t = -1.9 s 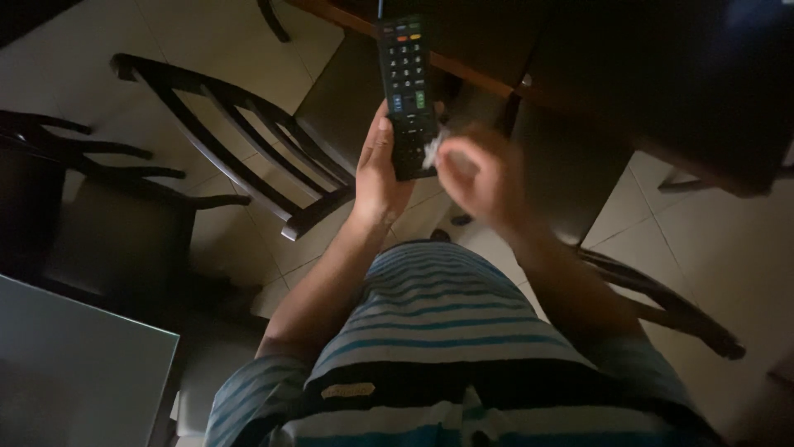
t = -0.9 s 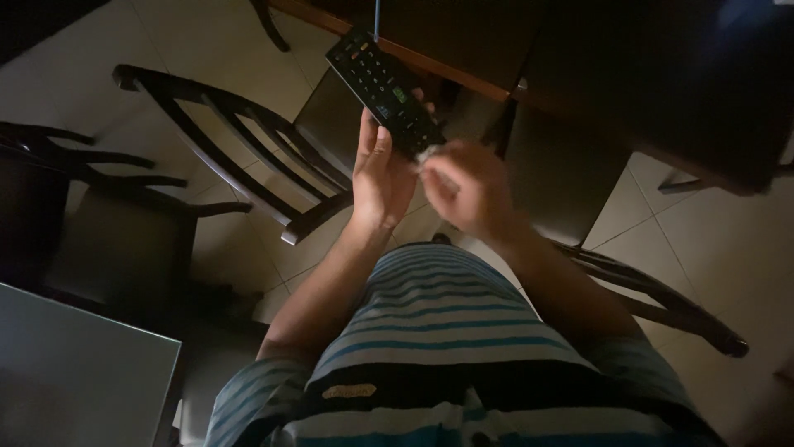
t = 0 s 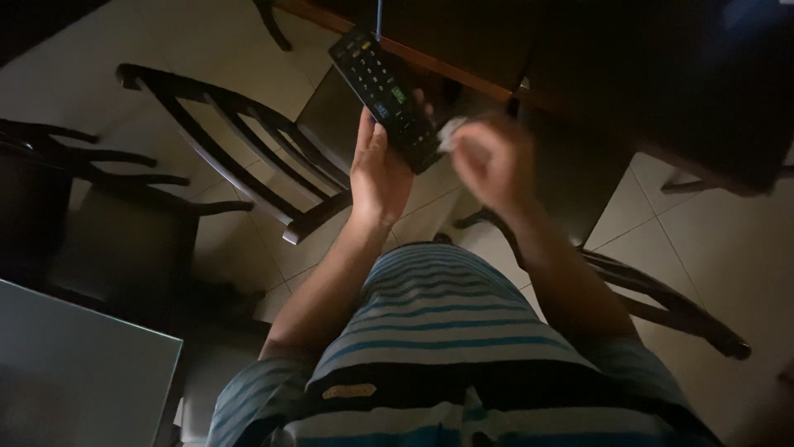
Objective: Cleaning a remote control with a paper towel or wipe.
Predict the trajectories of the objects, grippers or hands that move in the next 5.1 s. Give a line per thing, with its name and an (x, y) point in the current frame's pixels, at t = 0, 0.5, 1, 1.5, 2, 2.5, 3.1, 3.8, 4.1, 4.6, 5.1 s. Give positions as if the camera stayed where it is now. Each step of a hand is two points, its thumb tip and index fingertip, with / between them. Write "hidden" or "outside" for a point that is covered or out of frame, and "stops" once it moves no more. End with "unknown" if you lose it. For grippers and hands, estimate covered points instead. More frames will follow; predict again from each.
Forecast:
black remote control: (387, 99) (456, 138) (455, 141) (468, 137) (477, 153) (483, 135) (434, 112) (441, 120) (438, 118) (444, 122) (458, 113)
crumpled white paper towel: (449, 134) (486, 75) (418, 91) (432, 90) (443, 86) (504, 43) (474, 76) (460, 125) (454, 131) (472, 115) (463, 136)
left hand: (379, 125)/(388, 88) (426, 143)/(448, 136) (458, 152)/(442, 104) (482, 154)/(476, 115) (490, 169)/(491, 129) (450, 153)/(447, 125) (392, 131)/(434, 125) (399, 131)/(437, 136) (394, 131)/(435, 132) (396, 135)/(437, 135) (421, 145)/(453, 127)
right hand: (450, 144)/(452, 141) (490, 89)/(496, 69) (429, 105)/(425, 95) (438, 111)/(441, 103) (442, 93)/(447, 92) (506, 59)/(510, 50) (477, 89)/(483, 81) (468, 138)/(466, 134) (460, 142)/(458, 139) (471, 131)/(470, 127) (460, 145)/(459, 135)

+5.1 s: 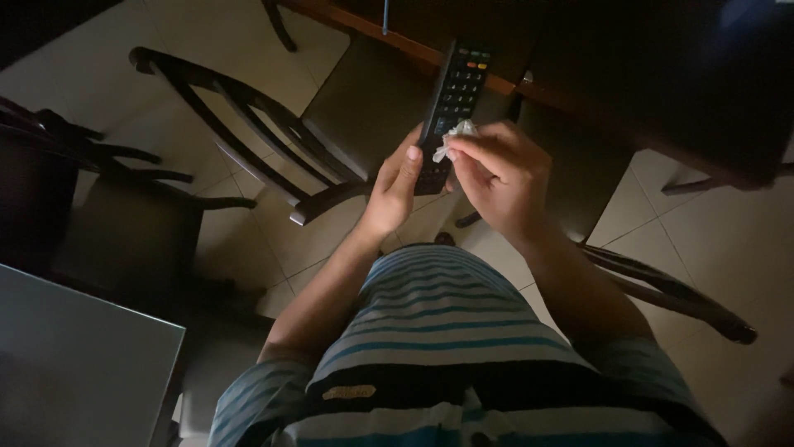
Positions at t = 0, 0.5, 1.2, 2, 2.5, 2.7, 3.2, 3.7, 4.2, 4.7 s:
black remote control: (452, 114) (451, 115) (448, 113) (461, 120) (475, 110) (459, 130) (466, 86) (443, 118) (442, 139) (452, 127)
crumpled white paper towel: (455, 138) (446, 138) (440, 137) (445, 141) (452, 133) (489, 108) (452, 113) (480, 109) (459, 116) (482, 107)
left hand: (414, 147)/(447, 128) (413, 147)/(444, 135) (413, 142)/(433, 132) (422, 144)/(437, 154) (429, 145)/(450, 158) (420, 140)/(450, 151) (416, 136)/(445, 144) (404, 132)/(438, 133) (417, 139)/(445, 147) (416, 139)/(449, 144)
right hand: (453, 147)/(450, 137) (443, 151)/(444, 138) (447, 145)/(443, 134) (450, 148)/(445, 137) (459, 142)/(457, 132) (494, 121)/(493, 109) (449, 138)/(451, 110) (478, 124)/(478, 110) (469, 132)/(455, 117) (492, 125)/(483, 104)

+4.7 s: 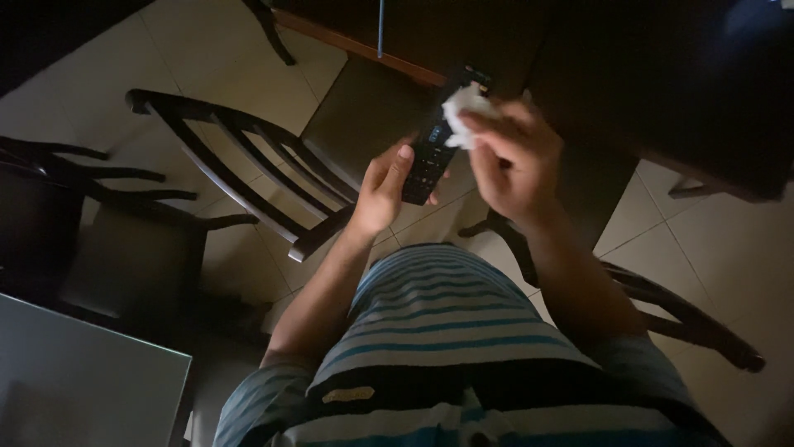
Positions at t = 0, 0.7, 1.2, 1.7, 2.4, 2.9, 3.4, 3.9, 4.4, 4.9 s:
black remote control: (438, 134) (427, 120) (421, 122) (426, 124) (422, 157) (394, 134) (403, 127) (419, 137) (429, 137) (427, 135)
crumpled white paper towel: (465, 114) (467, 98) (469, 108) (468, 122) (443, 127) (494, 100) (454, 120) (450, 137) (435, 175) (450, 133)
left hand: (403, 147)/(436, 150) (385, 136)/(420, 131) (380, 137)/(416, 139) (385, 139)/(420, 144) (397, 151)/(423, 158) (340, 175)/(391, 155) (353, 159)/(399, 141) (380, 152)/(419, 150) (391, 148)/(420, 157) (405, 155)/(422, 151)
right hand: (477, 131)/(466, 111) (478, 118)/(468, 97) (480, 121)/(463, 104) (481, 132)/(464, 117) (455, 141)/(430, 129) (510, 121)/(510, 90) (474, 139)/(469, 119) (459, 139)/(446, 132) (429, 196)/(423, 184) (457, 156)/(455, 144)

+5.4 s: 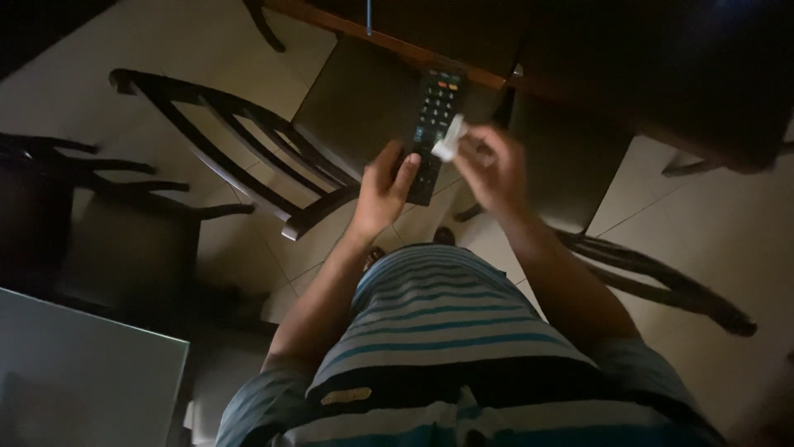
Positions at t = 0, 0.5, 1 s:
black remote control: (431, 134) (420, 102) (421, 78)
crumpled white paper towel: (449, 138) (485, 88) (486, 75)
left hand: (414, 155)/(411, 157) (409, 119)/(406, 132) (416, 89)/(407, 96)
right hand: (450, 155)/(454, 143) (492, 104)/(492, 97) (492, 85)/(493, 78)

